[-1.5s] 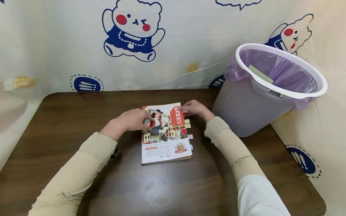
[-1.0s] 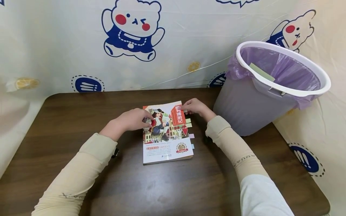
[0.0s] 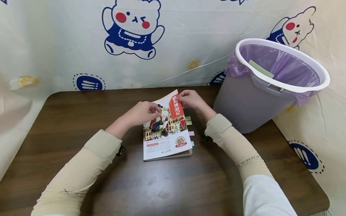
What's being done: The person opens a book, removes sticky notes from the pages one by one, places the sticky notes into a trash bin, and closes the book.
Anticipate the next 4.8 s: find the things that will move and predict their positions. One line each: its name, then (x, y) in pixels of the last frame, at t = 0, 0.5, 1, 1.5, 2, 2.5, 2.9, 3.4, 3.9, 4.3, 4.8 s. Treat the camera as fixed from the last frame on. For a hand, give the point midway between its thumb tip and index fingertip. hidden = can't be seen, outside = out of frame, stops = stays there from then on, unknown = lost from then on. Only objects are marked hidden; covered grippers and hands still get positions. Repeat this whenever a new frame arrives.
illustrated paperback book: (167, 128) (166, 129) (166, 129) (166, 130) (165, 130) (158, 127) (150, 128) (148, 128) stops
left hand: (155, 115) (176, 110) (176, 121) (172, 118) (152, 113) (133, 117) (119, 122) (115, 123) (116, 126) (120, 128) (129, 129)
right hand: (172, 99) (167, 94) (168, 96) (171, 99) (173, 106) (176, 110) (175, 111) (175, 112) (175, 114) stops

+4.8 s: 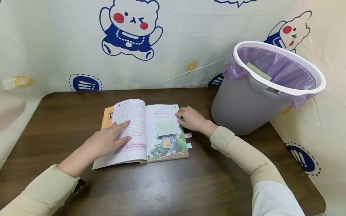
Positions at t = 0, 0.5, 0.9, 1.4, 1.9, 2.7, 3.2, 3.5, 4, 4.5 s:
square pale green sticky note: (166, 128) (166, 128) (166, 129) (166, 129) (167, 129) (166, 125) (166, 124) (166, 122) (167, 121) (170, 119)
left hand: (126, 130) (126, 130) (131, 133) (141, 143) (144, 146) stops
right hand: (172, 118) (164, 126) (161, 134) (163, 134) (164, 134) (168, 130) (170, 127) (170, 126) (171, 125) (173, 123)

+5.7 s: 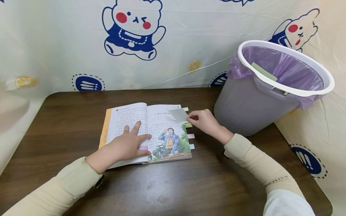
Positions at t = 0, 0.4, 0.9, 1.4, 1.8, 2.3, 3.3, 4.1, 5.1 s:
square pale green sticky note: (178, 115) (180, 114) (183, 112) (185, 109) (188, 107) (196, 99) (265, 57) (291, 55) hidden
right hand: (182, 120) (183, 119) (186, 117) (190, 115) (194, 113) (204, 105) (271, 72) (297, 65) (281, 76)

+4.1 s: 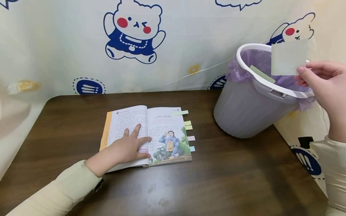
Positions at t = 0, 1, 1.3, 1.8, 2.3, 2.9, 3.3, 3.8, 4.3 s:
right hand: (294, 67) (279, 78) (280, 72) (282, 61) (256, 68) (198, 89) (184, 101) (177, 109) (177, 112)

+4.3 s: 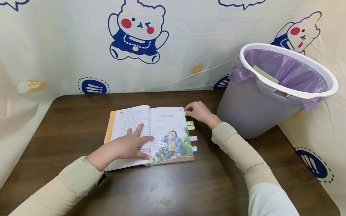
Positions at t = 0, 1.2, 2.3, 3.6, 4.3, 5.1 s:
narrow pale green sticky strip: (182, 113) (182, 113) (183, 113) (197, 108) (216, 90) (260, 65)
right hand: (180, 112) (181, 114) (182, 114) (200, 108) (221, 92) (266, 66)

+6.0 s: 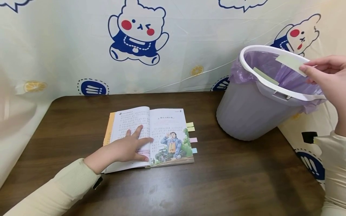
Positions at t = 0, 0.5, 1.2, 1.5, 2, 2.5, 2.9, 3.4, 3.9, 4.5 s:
narrow pale green sticky strip: (292, 64) (283, 73) hidden hidden hidden hidden hidden hidden hidden hidden
right hand: (300, 65) (288, 71) (283, 76) (283, 74) (280, 66) (253, 71) (219, 85) (192, 106) (185, 116) (184, 122)

